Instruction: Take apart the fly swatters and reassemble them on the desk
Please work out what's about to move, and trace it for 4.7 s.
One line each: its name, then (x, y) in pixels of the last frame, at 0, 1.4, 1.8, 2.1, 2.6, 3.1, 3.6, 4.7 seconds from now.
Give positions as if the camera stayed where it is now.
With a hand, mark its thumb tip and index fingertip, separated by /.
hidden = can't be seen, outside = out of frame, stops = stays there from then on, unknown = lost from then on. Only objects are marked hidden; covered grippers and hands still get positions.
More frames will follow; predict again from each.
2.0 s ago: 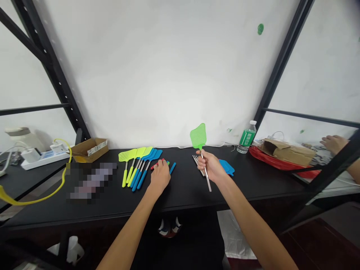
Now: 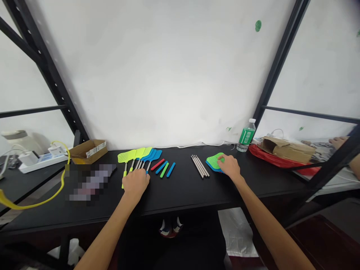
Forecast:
blue swatter head: (157, 154) (203, 139) (177, 142) (163, 145) (155, 147) (186, 149) (215, 163) (217, 163)
blue handle grip: hidden (169, 161) hidden hidden hidden hidden (170, 169) (170, 169)
metal rod: (148, 167) (201, 166) (195, 177) (188, 183) hidden hidden hidden hidden
blue swatter head: (152, 154) (152, 154) (152, 154) (152, 154) (152, 154) (152, 154) (152, 154) (198, 139)
blue handle grip: (137, 183) (137, 183) (137, 183) (137, 183) (137, 183) (137, 183) (140, 177) (186, 172)
left hand: (147, 175)/(143, 178) (167, 167)/(167, 167) (180, 159)/(181, 161) (170, 148)/(174, 154) (168, 154)/(172, 161) (183, 165)/(183, 173) (141, 178)/(132, 179) (189, 175)/(187, 181)
right hand: (221, 162)/(219, 160) (201, 148)/(199, 150) (183, 154)/(184, 159) (175, 162)/(178, 168) (185, 166)/(185, 156) (192, 151)/(192, 151) (223, 162)/(224, 158) (189, 144)/(188, 152)

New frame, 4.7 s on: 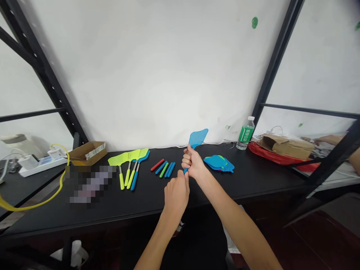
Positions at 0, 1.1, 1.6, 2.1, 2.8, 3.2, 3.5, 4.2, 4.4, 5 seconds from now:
blue swatter head: (197, 138) (168, 145) (151, 146) (182, 158) (196, 151) (214, 161) stops
metal rod: hidden (195, 188) (196, 172) (198, 169) (194, 170) (194, 170) (194, 170) hidden hidden hidden
blue swatter head: (145, 156) (145, 156) (145, 156) (145, 156) (145, 156) (145, 156) (145, 156) (186, 141) (196, 140) (190, 137)
blue handle grip: (134, 181) (134, 181) (134, 181) (134, 181) (134, 181) (134, 181) (135, 177) (178, 171) (186, 173) (183, 176)
metal rod: (138, 167) (138, 167) (138, 167) (138, 167) (138, 167) (138, 167) (138, 167) (180, 158) (184, 159) (196, 161)
left hand: (188, 173)/(187, 180) (180, 157)/(188, 161) (162, 155)/(169, 161) (185, 169)/(189, 177) (185, 179)/(186, 176) (172, 175)/(176, 172) (138, 177)/(131, 177) (178, 176)/(176, 176) (189, 177)/(188, 182) (181, 173)/(182, 179)
right hand: (188, 143)/(187, 151) (177, 159)/(181, 167) (187, 155)/(187, 151) (192, 161)/(192, 148) (201, 152)/(204, 146) (222, 159)/(222, 158) (219, 157)/(222, 155) (178, 152)/(176, 157) (184, 145)/(186, 153) (185, 140)/(184, 148)

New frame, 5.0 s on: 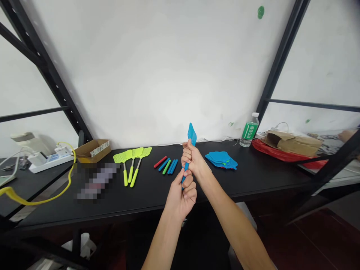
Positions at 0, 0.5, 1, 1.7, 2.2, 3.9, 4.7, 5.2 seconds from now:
blue swatter head: (192, 134) (205, 129) (168, 152) (143, 156) (167, 162) (217, 159) stops
blue handle grip: (185, 173) (176, 166) (177, 168) (178, 171) stops
metal rod: (198, 159) (208, 161) (199, 193) (194, 172) hidden hidden hidden hidden
yellow swatter head: (145, 151) (145, 151) (145, 151) (145, 151) (145, 151) (145, 137) (142, 135) (206, 136)
yellow handle grip: (134, 177) (134, 177) (134, 177) (134, 177) (134, 177) (145, 168) (144, 166) (184, 171)
metal rod: (139, 163) (139, 163) (139, 163) (139, 163) (139, 163) (145, 157) (144, 156) (192, 155)
left hand: (183, 170)/(184, 176) (180, 172)/(180, 175) (183, 159)/(188, 163) (157, 155)/(161, 168) (180, 167)/(181, 181) (146, 170)/(145, 173) (145, 169)/(144, 173) (186, 176)/(185, 175)
right hand: (187, 137)/(186, 145) (207, 136)/(205, 140) (178, 163)/(183, 171) (184, 158)/(184, 154) (185, 158)/(182, 156) unknown

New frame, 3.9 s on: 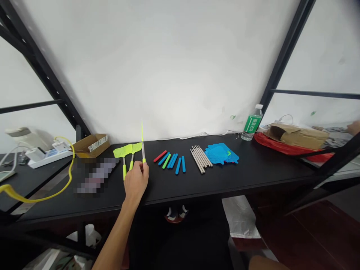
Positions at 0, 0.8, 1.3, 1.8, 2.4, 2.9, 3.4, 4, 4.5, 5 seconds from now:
yellow swatter head: (142, 130) (139, 128) (206, 128) (221, 119) (195, 127) (165, 141) (139, 150) (172, 151) (221, 149) (223, 152)
yellow handle grip: (144, 162) (143, 160) (184, 165) (164, 160) (161, 156) (157, 160) stops
metal rod: (143, 151) (142, 150) (192, 149) (207, 156) (201, 168) (195, 187) (191, 168) (185, 157) stops
yellow swatter head: (136, 148) (136, 148) (136, 148) (136, 148) (136, 148) (136, 148) (136, 148) (136, 148) (136, 148) (153, 145)
yellow handle grip: (131, 166) (131, 166) (131, 166) (131, 166) (131, 166) (131, 166) (131, 166) (131, 166) (133, 164) (152, 159)
left hand: (145, 164)/(144, 168) (144, 164)/(143, 167) (186, 170)/(184, 170) (164, 163)/(165, 162) (159, 158)/(159, 160) (179, 147)/(183, 149) (155, 151)/(161, 153) (180, 160)/(182, 164) (134, 168)/(132, 165) (154, 166)/(152, 156)

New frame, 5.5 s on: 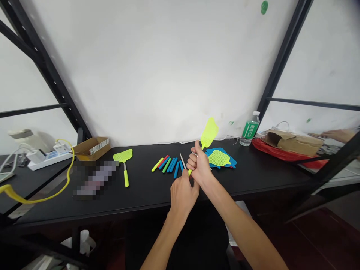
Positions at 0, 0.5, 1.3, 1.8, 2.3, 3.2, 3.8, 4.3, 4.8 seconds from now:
yellow swatter head: (209, 133) (196, 133) (188, 140) (160, 157) (133, 161) (209, 152) (216, 157) (220, 157) (220, 157)
yellow handle grip: (190, 173) (187, 180) (156, 163) stops
metal rod: hidden hidden (201, 179) (196, 203) (193, 186) (190, 167) hidden hidden hidden
yellow swatter head: (123, 156) (123, 156) (123, 156) (123, 156) (123, 156) (123, 156) (134, 148) (206, 135) (208, 137)
yellow handle grip: (126, 178) (126, 178) (126, 178) (126, 178) (126, 178) hidden (127, 168) (189, 168) (195, 178)
metal rod: (125, 167) (125, 167) (125, 167) (125, 167) hidden hidden (129, 160) (194, 158) (198, 166)
left hand: (195, 180)/(193, 180) (193, 182)/(185, 190) (152, 167)/(151, 165) (174, 160)/(180, 163) (151, 162)/(157, 166) (144, 169)/(141, 170) (128, 170)/(125, 162) (187, 174)/(188, 164) (200, 178)/(195, 185)
right hand: (195, 142)/(195, 153) (190, 139)/(192, 154) (192, 152)/(191, 160) (171, 169)/(174, 182) unknown

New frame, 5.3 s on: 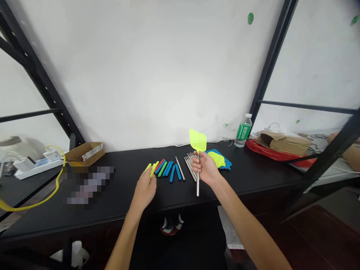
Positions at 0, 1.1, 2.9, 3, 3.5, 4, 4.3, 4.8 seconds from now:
yellow swatter head: (197, 140) (183, 149) (118, 166) (122, 167) (134, 166) (214, 157) (212, 159) (212, 160)
metal rod: (198, 177) (192, 188) (190, 176) (189, 173) (182, 174) hidden hidden hidden
right hand: (198, 150)/(197, 153) (185, 160)/(182, 168) (185, 150)/(182, 150) (182, 152)/(182, 150) (172, 154)/(171, 154) (218, 150)/(218, 144) (218, 153)/(217, 149) (213, 157)/(212, 153)

